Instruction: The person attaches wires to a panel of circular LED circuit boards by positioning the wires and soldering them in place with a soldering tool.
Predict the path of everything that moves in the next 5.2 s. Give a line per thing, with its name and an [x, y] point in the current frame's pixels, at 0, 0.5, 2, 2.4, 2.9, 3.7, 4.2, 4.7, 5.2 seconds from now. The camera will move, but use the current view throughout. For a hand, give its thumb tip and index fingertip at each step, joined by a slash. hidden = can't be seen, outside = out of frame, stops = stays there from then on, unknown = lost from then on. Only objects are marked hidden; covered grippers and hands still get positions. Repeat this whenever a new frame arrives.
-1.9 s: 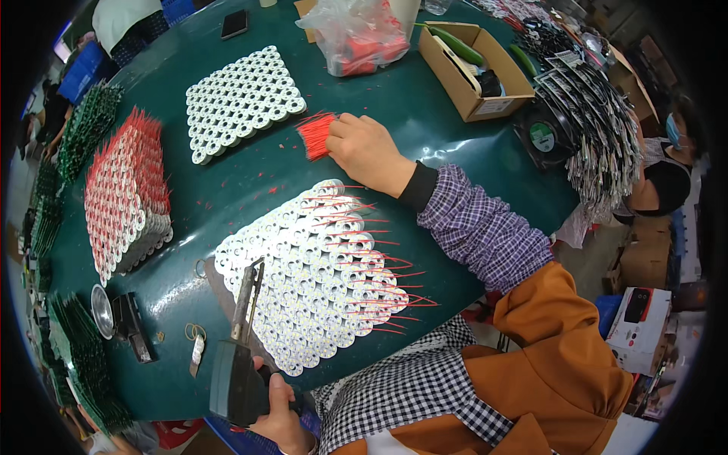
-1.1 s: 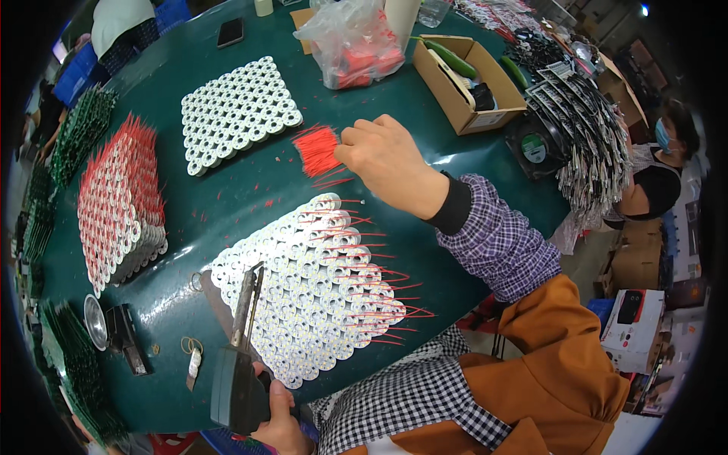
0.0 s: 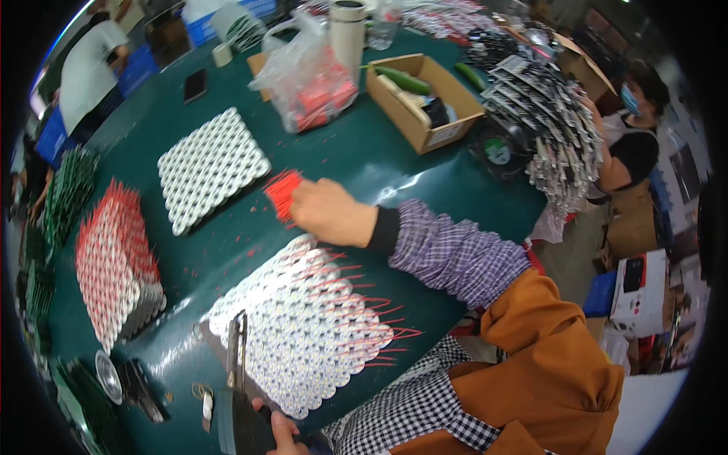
dark green soldering gun: [239, 407] [226, 389] [222, 338] [223, 393] [235, 362] [252, 345] [247, 349] [231, 362] [244, 358]
small bunch of red wires: [292, 221] hidden hidden hidden [278, 271] [274, 275] [273, 275] [272, 274] [270, 281]
left hand: [277, 411]/[260, 402] [269, 407]/[236, 396] [267, 407]/[240, 394] [266, 400]/[246, 393] [271, 383]/[238, 368] [284, 366]/[261, 362] [279, 366]/[265, 365] [267, 375]/[244, 364] [278, 375]/[252, 364]
right hand: [306, 220]/[307, 216] [297, 229]/[296, 217] [338, 232]/[340, 223] [355, 233]/[354, 232] [290, 270]/[283, 269] [294, 274]/[284, 271] [292, 275]/[282, 271] [291, 273]/[281, 267] [291, 283]/[283, 277]

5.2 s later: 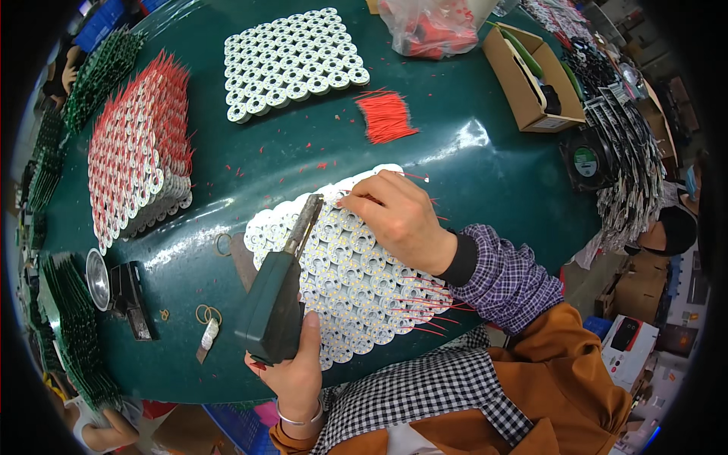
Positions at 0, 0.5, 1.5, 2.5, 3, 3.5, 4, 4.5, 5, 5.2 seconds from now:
dark green soldering gun: [276, 289] [284, 291] [290, 293] [285, 305] [293, 302] [277, 317] [288, 314] [293, 310] [280, 329] [290, 327]
small bunch of red wires: [339, 204] [337, 203] [338, 205] [353, 215] [352, 213] [352, 213] [351, 224] [350, 222] [358, 225] [363, 235]
left hand: [314, 318]/[285, 297] [307, 318]/[289, 305] [329, 324]/[306, 312] [322, 331]/[300, 310] [325, 327]/[310, 315] [317, 338]/[288, 320] [321, 337]/[301, 325] [324, 336]/[309, 330] [320, 349]/[292, 329] [325, 348]/[302, 332]
right hand: [362, 213]/[356, 204] [359, 213]/[351, 203] [359, 213]/[352, 204] [377, 223]/[366, 215] [378, 227]/[369, 219] [376, 227]/[368, 218] [375, 232]/[369, 225] [373, 231]/[367, 226] [381, 236]/[374, 230] [390, 243]/[380, 239]

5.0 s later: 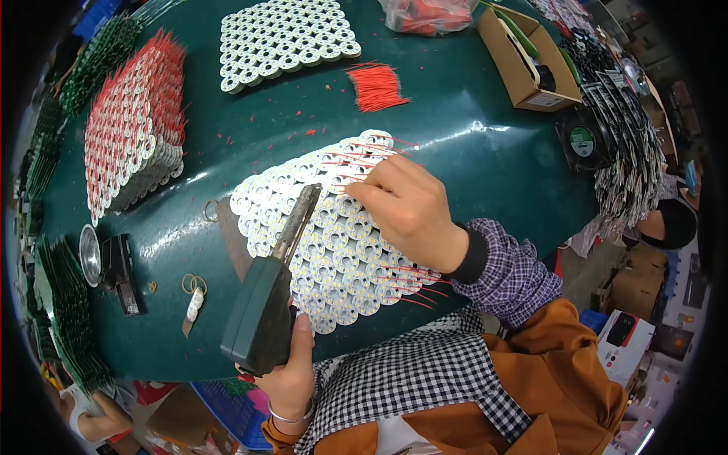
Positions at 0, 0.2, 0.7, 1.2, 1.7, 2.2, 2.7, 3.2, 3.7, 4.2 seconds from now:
dark green soldering gun: [263, 296] [273, 295] [289, 289] [276, 297] [277, 301] [287, 298] [278, 306] [284, 311] [298, 309] [265, 318]
small bunch of red wires: [345, 189] [350, 200] [352, 200] [351, 199] [350, 208] [346, 211] [345, 207] [367, 217] [364, 220] hidden
left hand: [302, 318]/[275, 296] [309, 319]/[285, 301] [311, 318]/[296, 303] [305, 319]/[291, 314] [313, 323]/[292, 310] [311, 324]/[293, 309] [305, 328]/[292, 323] [318, 334]/[295, 315] [318, 333]/[303, 322] [306, 339]/[287, 321]
right hand: [368, 201]/[361, 193] [378, 209]/[367, 205] [378, 207]/[370, 205] [378, 208]/[370, 205] [373, 215]/[365, 209] [370, 218]/[361, 211] [371, 218]/[359, 210] [389, 227]/[380, 222] stops

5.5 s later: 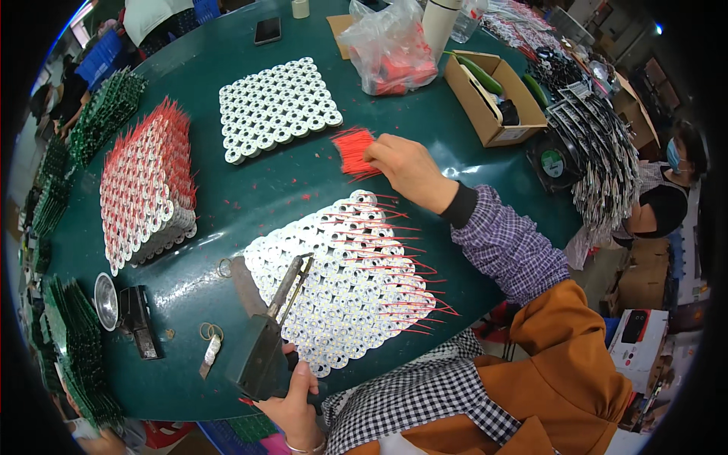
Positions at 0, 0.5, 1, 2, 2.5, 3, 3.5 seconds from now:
dark green soldering gun: [265, 342] [265, 361] [279, 361] [307, 358] [298, 369] [307, 359] [296, 372]
small bunch of red wires: [365, 160] [381, 177] [359, 273] [361, 281] stops
left hand: [299, 364]/[270, 344] [302, 379]/[273, 360] [316, 381]/[286, 361] [327, 379]/[313, 369] [326, 384]/[305, 368] [328, 375]/[315, 365] [326, 385]/[302, 369]
right hand: [374, 163]/[374, 160] [396, 192]/[396, 192] [381, 280]/[373, 274] [383, 285]/[377, 280] stops

